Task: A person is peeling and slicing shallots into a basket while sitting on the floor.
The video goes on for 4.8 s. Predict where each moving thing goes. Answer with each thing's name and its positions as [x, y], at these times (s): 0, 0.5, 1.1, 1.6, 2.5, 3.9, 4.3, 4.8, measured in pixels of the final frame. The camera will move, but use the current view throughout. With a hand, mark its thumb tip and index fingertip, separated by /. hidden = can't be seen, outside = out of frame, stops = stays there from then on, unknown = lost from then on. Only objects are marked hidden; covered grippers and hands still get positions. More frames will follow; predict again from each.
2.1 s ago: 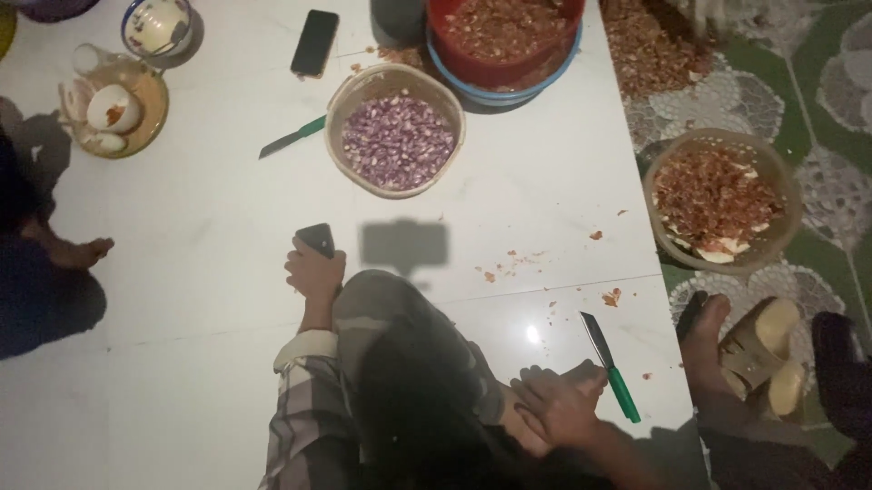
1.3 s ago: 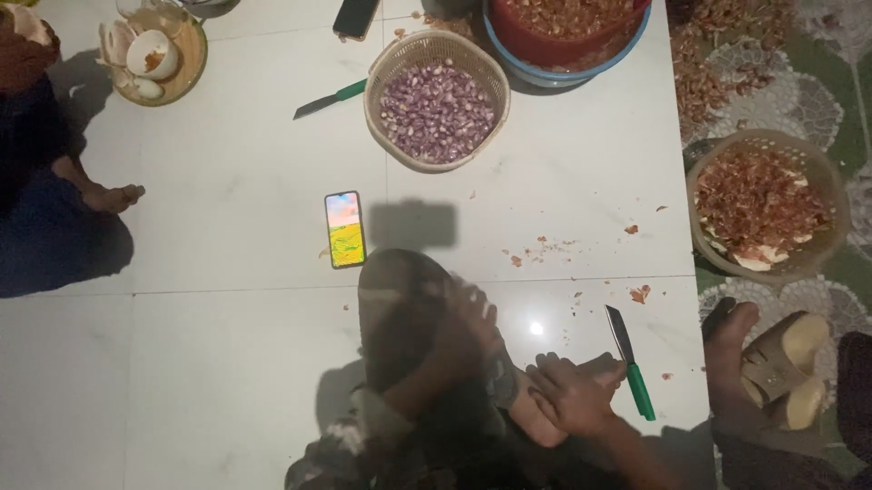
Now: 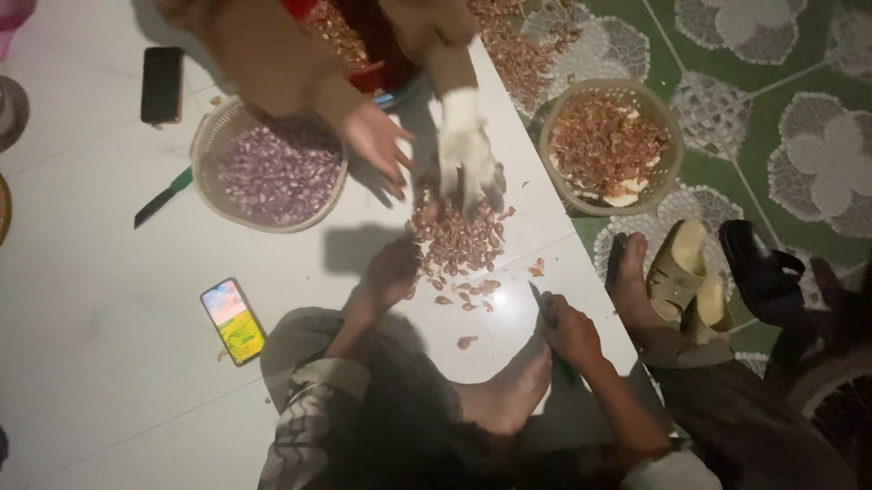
green-handled knife: [553, 333] [559, 316] [510, 354] [516, 354] [502, 356] [519, 366] [506, 382] [492, 379]
small shallot: hidden hidden hidden hidden hidden [493, 300] [477, 309] [462, 309]
left hand: [419, 267]/[418, 257] [405, 256]/[402, 246] [407, 237]/[408, 238] [403, 251]/[396, 251] [424, 245]/[418, 247] [498, 314]/[493, 297] [473, 319]/[472, 303] [458, 319]/[459, 308]
right hand: [546, 329]/[548, 304] [552, 301]/[542, 287] [496, 326]/[486, 337] [509, 317]/[495, 333] [504, 317]/[493, 304] [528, 323]/[526, 294] [501, 346]/[492, 311] [470, 350]/[472, 309]

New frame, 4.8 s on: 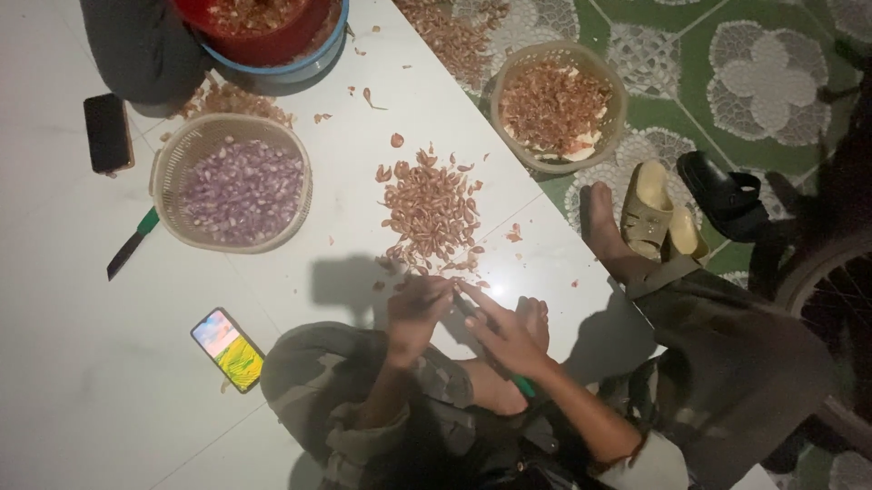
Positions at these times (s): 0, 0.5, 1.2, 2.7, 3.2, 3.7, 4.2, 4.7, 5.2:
right hand: [465, 320]/[459, 281] [463, 316]/[455, 283] [471, 311]/[462, 275] [482, 300]/[460, 291] [481, 302]/[459, 282] [480, 298]/[463, 290] [483, 298]/[468, 276] [475, 306]/[460, 282] [476, 309]/[460, 286]

